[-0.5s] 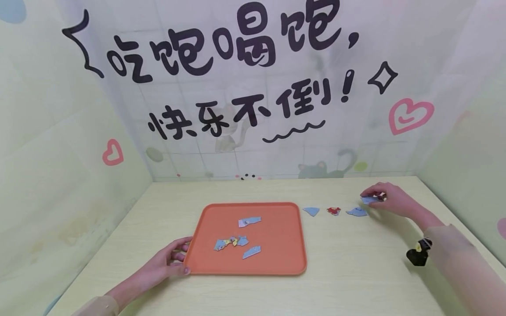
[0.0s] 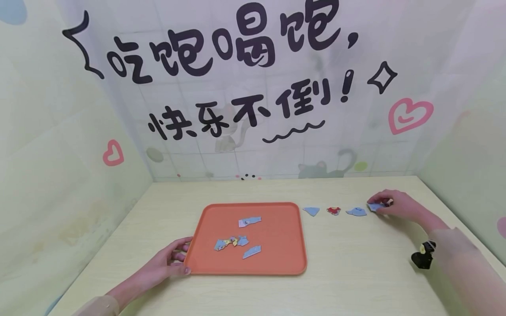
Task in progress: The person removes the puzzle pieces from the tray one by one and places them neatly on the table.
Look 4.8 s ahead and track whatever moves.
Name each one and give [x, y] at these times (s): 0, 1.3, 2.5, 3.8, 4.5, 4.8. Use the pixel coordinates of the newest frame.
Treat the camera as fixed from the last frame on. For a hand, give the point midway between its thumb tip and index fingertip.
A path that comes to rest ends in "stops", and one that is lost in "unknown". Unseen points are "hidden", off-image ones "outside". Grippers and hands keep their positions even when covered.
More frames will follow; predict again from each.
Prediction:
right hand: [361, 207] [363, 210] [363, 211] [338, 198] [275, 194] [254, 198]

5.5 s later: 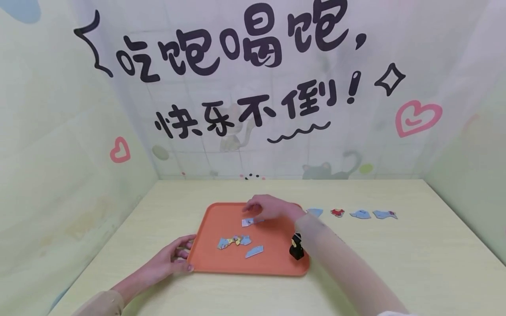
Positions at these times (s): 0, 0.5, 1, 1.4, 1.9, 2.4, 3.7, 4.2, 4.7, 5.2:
blue puzzle piece with pink end: [251, 221] [251, 221] [252, 221] [252, 221] [254, 219] [265, 218] [314, 227] [320, 234] [321, 240] [320, 241]
right hand: [240, 215] [241, 220] [243, 221] [244, 222] [247, 219] [256, 217] [305, 226] [312, 233] [312, 239] [312, 240]

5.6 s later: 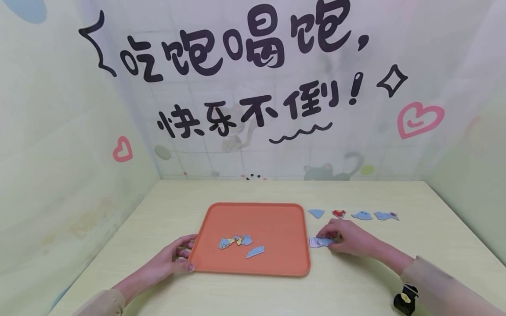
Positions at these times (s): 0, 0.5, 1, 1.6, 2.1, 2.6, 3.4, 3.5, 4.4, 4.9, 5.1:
narrow plain blue puzzle piece: [256, 252] [256, 252] [256, 252] [256, 252] [255, 251] [256, 250] [273, 235] [277, 233] [325, 222] [342, 227] [346, 229]
right hand: [313, 241] [314, 241] [313, 239] [273, 233] [249, 247] [249, 249] [267, 236] [270, 233] [318, 222] [334, 228] [337, 230]

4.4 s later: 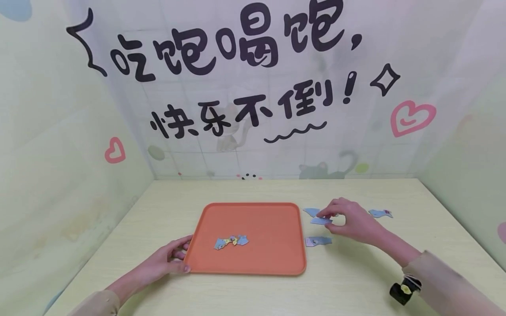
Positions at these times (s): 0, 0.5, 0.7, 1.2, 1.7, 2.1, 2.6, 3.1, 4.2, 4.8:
narrow plain blue puzzle piece: [320, 221] [337, 226] [340, 228] [342, 236] [343, 239] stops
right hand: [313, 221] [329, 226] [332, 229] [335, 235] [334, 238] [336, 239] [337, 239] [337, 240] [306, 220] [260, 221]

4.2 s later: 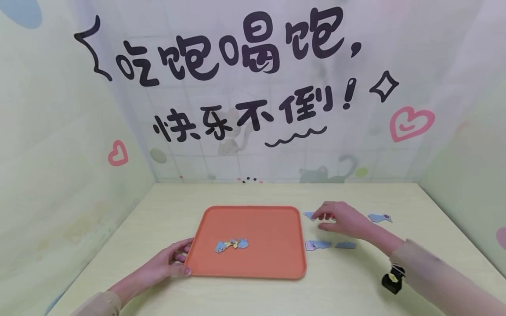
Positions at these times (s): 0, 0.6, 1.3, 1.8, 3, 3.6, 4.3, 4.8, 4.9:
blue and yellow puzzle piece: [227, 246] [227, 246] [227, 246] [226, 245] [237, 235] [268, 223] [316, 221] [344, 225] [351, 228]
right hand: [307, 224] [260, 224] [229, 237] [224, 243] [234, 236] [264, 224] [311, 224] [339, 228] [345, 230]

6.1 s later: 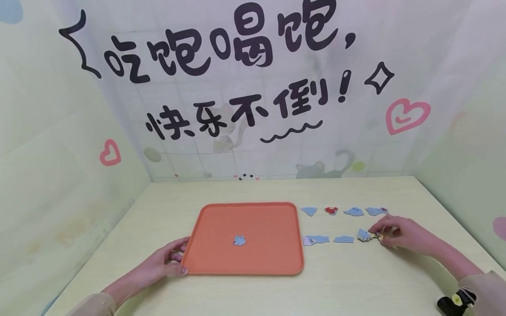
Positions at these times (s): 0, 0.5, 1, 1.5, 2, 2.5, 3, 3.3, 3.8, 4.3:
right hand: [365, 235] [365, 237] [366, 239] [365, 239] [366, 239] [366, 239] [365, 238] [358, 232] [316, 211] [270, 210]

